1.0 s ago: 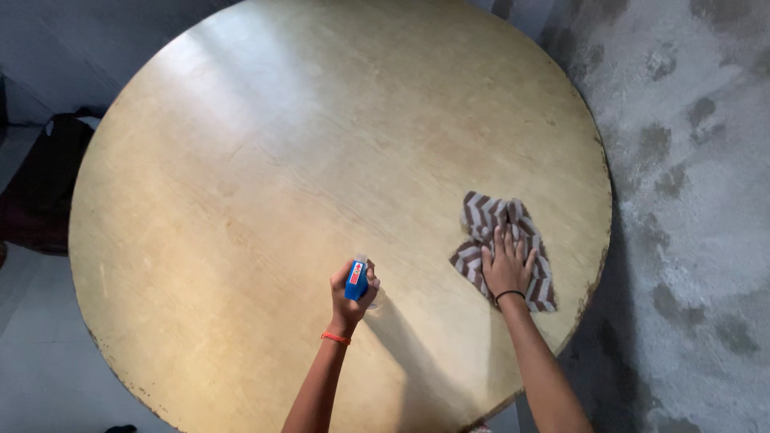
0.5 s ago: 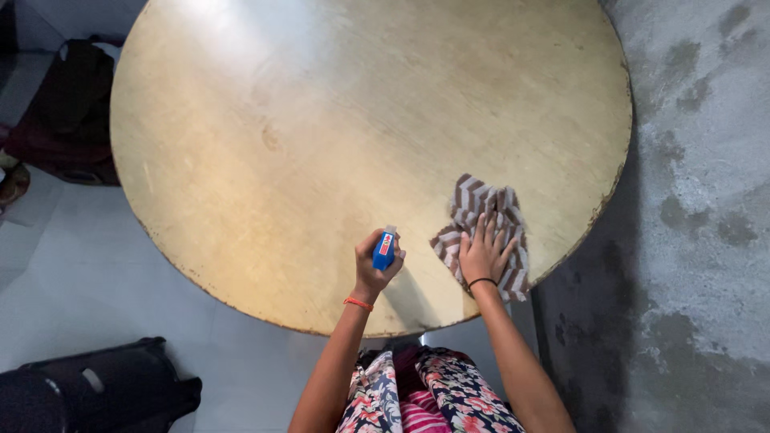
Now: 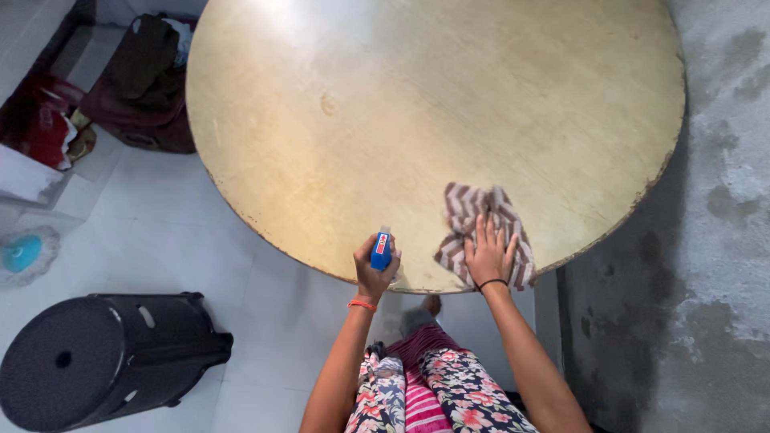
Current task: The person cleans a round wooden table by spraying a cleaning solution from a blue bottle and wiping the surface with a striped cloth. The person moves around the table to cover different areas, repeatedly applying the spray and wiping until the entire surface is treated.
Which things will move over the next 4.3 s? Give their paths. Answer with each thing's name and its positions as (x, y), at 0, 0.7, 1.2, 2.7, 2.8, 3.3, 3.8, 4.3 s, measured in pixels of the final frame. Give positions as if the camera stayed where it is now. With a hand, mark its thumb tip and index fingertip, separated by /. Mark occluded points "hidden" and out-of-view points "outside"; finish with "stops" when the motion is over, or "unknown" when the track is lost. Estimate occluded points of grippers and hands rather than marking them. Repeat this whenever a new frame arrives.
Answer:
blue spray bottle: (381, 250) (366, 211) (328, 184) (308, 143) (312, 139) (316, 148) (336, 169) (392, 179)
brown and white striped cloth: (484, 236) (424, 199) (351, 179) (403, 141) (404, 150) (425, 193) (416, 226) (476, 232)
left hand: (399, 252)/(393, 243) (377, 213)/(371, 199) (338, 183)/(331, 170) (319, 142)/(315, 128) (323, 143)/(317, 127) (327, 151)/(323, 135) (347, 175)/(346, 160) (404, 186)/(404, 176)
right hand: (464, 244)/(477, 217) (404, 205)/(410, 182) (345, 197)/(331, 174) (385, 140)/(399, 125) (390, 153)/(401, 134) (407, 188)/(426, 179) (406, 220)/(430, 212) (462, 234)/(489, 233)

